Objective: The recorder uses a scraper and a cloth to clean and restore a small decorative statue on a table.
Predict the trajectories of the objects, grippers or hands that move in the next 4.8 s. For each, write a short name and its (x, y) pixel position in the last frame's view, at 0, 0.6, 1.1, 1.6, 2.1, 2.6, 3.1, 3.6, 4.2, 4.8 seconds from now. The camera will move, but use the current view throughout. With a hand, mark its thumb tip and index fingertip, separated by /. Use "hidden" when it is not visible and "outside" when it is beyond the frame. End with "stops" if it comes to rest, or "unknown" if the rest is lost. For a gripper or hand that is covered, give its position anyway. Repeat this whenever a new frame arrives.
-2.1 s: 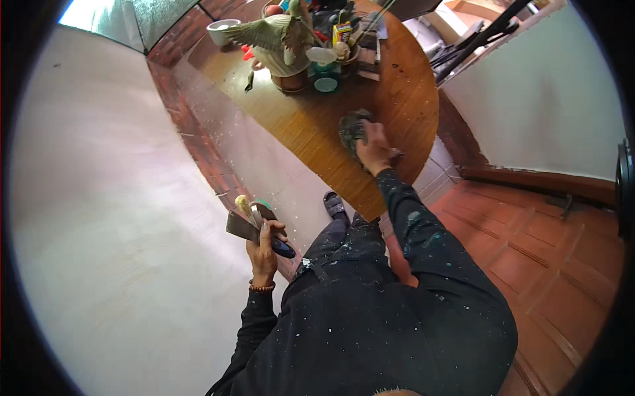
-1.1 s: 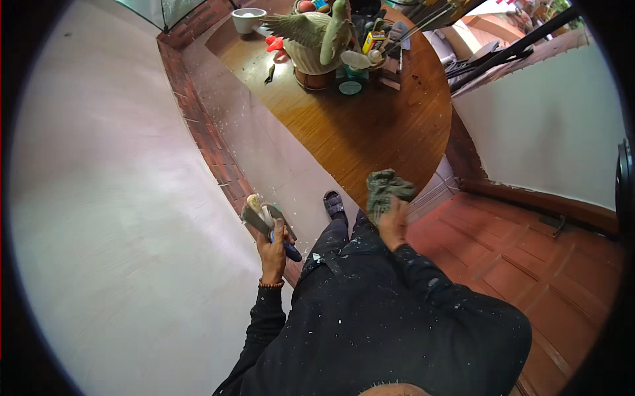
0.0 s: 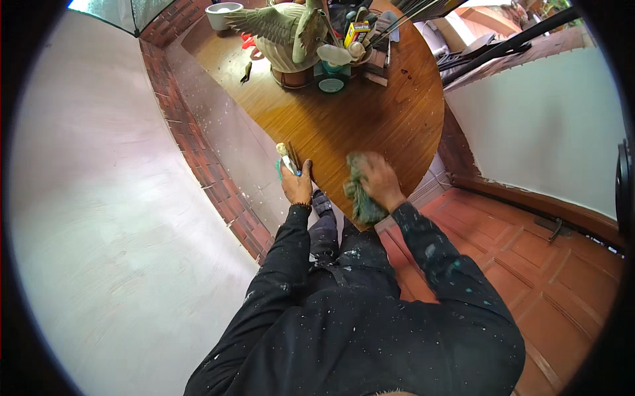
crumpled green cloth: (361, 190) (348, 155) (337, 173) (335, 166) (363, 183) (359, 190) (386, 202) stops
metal scraper with dark blue handle: (294, 159) (294, 159) (294, 157) (292, 160) (290, 161) (290, 159) (306, 192) (354, 197) (350, 189) (404, 194)
green scrub brush and small paintbrush: (284, 161) (285, 161) (284, 160) (283, 162) (281, 160) (281, 160) (304, 172) (294, 190) (294, 171) (297, 173)
left hand: (307, 161)/(280, 160) (310, 161)/(283, 161) (308, 162)/(281, 161) (308, 161)/(279, 160) (305, 162)/(278, 160) (302, 160)/(274, 159) (308, 184)/(328, 186) (323, 192)/(309, 191) (330, 186)/(309, 174) (337, 186)/(310, 176)
right hand: (362, 178)/(357, 159) (353, 159)/(352, 137) (351, 173)/(346, 159) (346, 176)/(342, 161) (363, 188)/(360, 176) (337, 192)/(331, 178) (335, 215)/(337, 189) (373, 211)/(377, 194) (362, 193)/(356, 203) (420, 207)/(421, 197)

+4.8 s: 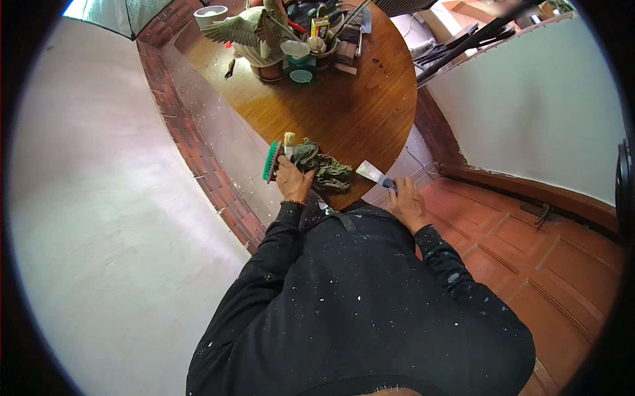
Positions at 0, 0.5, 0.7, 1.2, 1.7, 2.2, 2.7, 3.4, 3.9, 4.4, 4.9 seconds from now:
metal scraper with dark blue handle: (378, 177) (383, 170) (380, 163) (374, 154) (373, 155) (373, 154) (384, 134) (346, 68) (374, 109) (399, 112) (383, 172)
green scrub brush and small paintbrush: (277, 158) (280, 160) (280, 157) (286, 152) stops
right hand: (393, 189)/(395, 180) (386, 187)/(384, 172) (384, 183)/(382, 168) (380, 177)/(377, 163) (378, 175)/(376, 160) (378, 169)/(375, 155) (393, 139)/(396, 128) (357, 86)/(362, 74) (361, 89)/(371, 73) (415, 92)/(422, 102) (391, 188)/(398, 178)

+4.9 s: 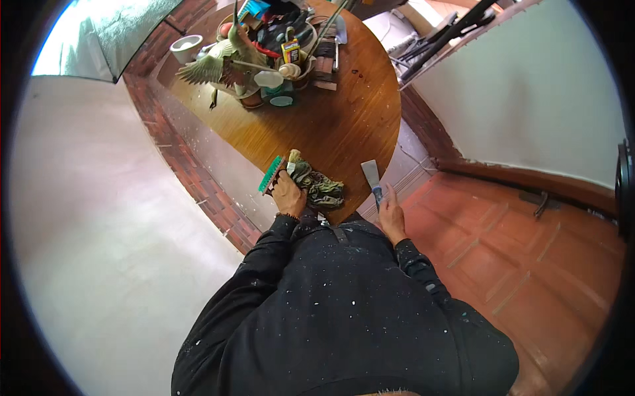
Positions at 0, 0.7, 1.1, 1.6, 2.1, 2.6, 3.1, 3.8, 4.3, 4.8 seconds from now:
metal scraper with dark blue handle: (374, 182) (370, 161) (367, 162) (366, 156) (372, 141) (365, 147) (373, 130) (380, 153) (391, 124) (393, 117)
green scrub brush and small paintbrush: (277, 173) (272, 151) (282, 153) (296, 159) stops
left hand: (302, 189)/(286, 177) (302, 171)/(282, 158) (295, 164)/(288, 164) (311, 177)/(301, 170) (310, 180)/(304, 167) (300, 176)/(302, 168) stops
right hand: (384, 196)/(390, 185) (369, 179)/(378, 167) (365, 176)/(373, 165) (364, 175)/(372, 165) (370, 155)/(379, 148) (365, 157)/(371, 151) (371, 145)/(378, 143) (379, 162)/(385, 161) (388, 137)/(394, 135) (392, 130)/(398, 129)

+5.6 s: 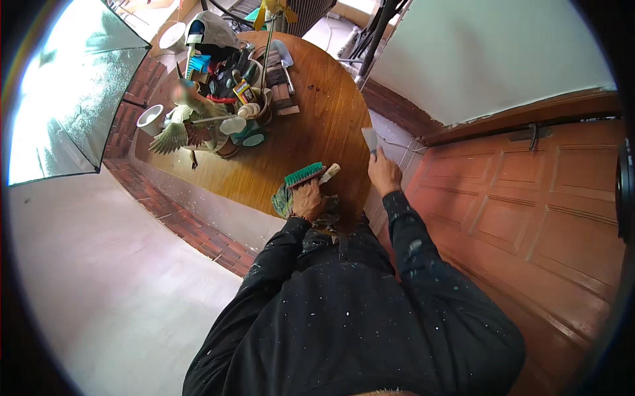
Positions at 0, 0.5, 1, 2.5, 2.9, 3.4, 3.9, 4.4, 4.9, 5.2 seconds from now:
crumpled green cloth: (303, 205) (303, 206) (302, 204) (295, 188) stops
metal scraper with dark blue handle: (372, 143) (374, 167) (374, 159) (370, 188) (373, 188) (377, 156) (380, 160) (373, 163) (364, 206) (358, 215)
green scrub brush and small paintbrush: (310, 175) (309, 176) (308, 176) (272, 174) (277, 172) stops
left hand: (328, 196)/(323, 169) (326, 196)/(321, 171) (322, 197)/(318, 173) (288, 189)/(283, 175) (292, 188)/(284, 174) stops
right hand: (373, 158)/(381, 149) (376, 178)/(383, 168) (375, 172)/(382, 165) (372, 201)/(380, 189) (375, 198)/(381, 187) (377, 174)/(385, 163) (377, 172)/(385, 163) (375, 178)/(382, 169) (359, 226)/(369, 215) (355, 228)/(366, 218)

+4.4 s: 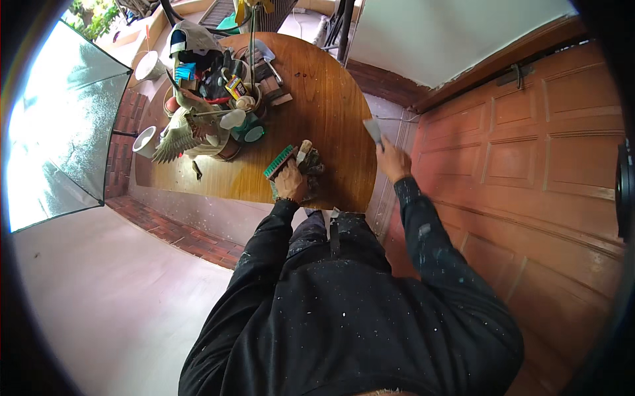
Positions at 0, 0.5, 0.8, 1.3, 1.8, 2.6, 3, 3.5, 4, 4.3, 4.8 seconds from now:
crumpled green cloth: (308, 175) (311, 173) (308, 174) (309, 174) (308, 174) (307, 174) (292, 168) (291, 167) (292, 167) (290, 168) (279, 164)
metal scraper with dark blue handle: (375, 133) (376, 176) (373, 187) (369, 208) (363, 189) (358, 197) (348, 167) (355, 167) (344, 167) (349, 201) (347, 191)
green scrub brush and small paintbrush: (286, 160) (288, 157) (284, 159) (285, 159) (284, 160) (284, 159) (265, 161) (265, 164) (267, 165) (264, 167) (251, 169)
left hand: (304, 172)/(294, 159) (305, 174)/(294, 159) (304, 174)/(293, 160) (303, 174)/(293, 162) (302, 173)/(293, 161) (300, 173)/(292, 158) (292, 174)/(271, 159) (288, 183)/(272, 167) (285, 182)/(274, 169) (284, 182)/(273, 170) (269, 177)/(258, 168)
right hand: (380, 146)/(385, 137) (376, 197)/(383, 185) (373, 200)/(381, 189) (370, 224)/(377, 209) (366, 207)/(373, 192) (364, 215)/(369, 199) (353, 188)/(358, 173) (360, 188)/(366, 172) (352, 189)/(354, 171) (357, 215)/(359, 197) (359, 206)/(357, 188)

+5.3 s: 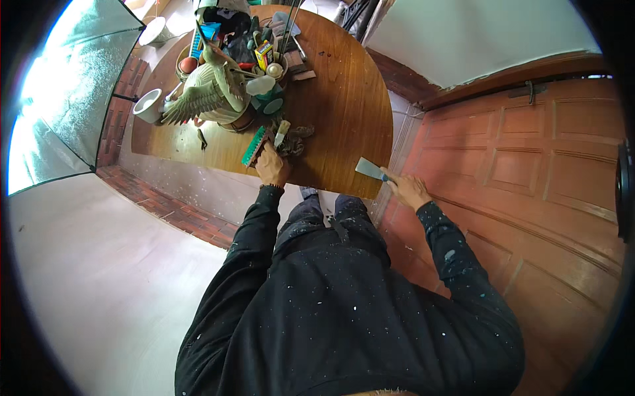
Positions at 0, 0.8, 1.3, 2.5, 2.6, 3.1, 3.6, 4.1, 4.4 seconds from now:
metal scraper with dark blue handle: (373, 171) (362, 174) (383, 161) (349, 187) (363, 185) (345, 183) (332, 180) (339, 162) (335, 161)
right hand: (388, 182)/(381, 167) (384, 180)/(373, 168) (400, 165)/(392, 153) (371, 195)/(364, 183) (379, 193)/(372, 180) (366, 188)/(357, 176) (358, 182)/(348, 171) (358, 162)/(346, 154) (355, 159)/(341, 152)

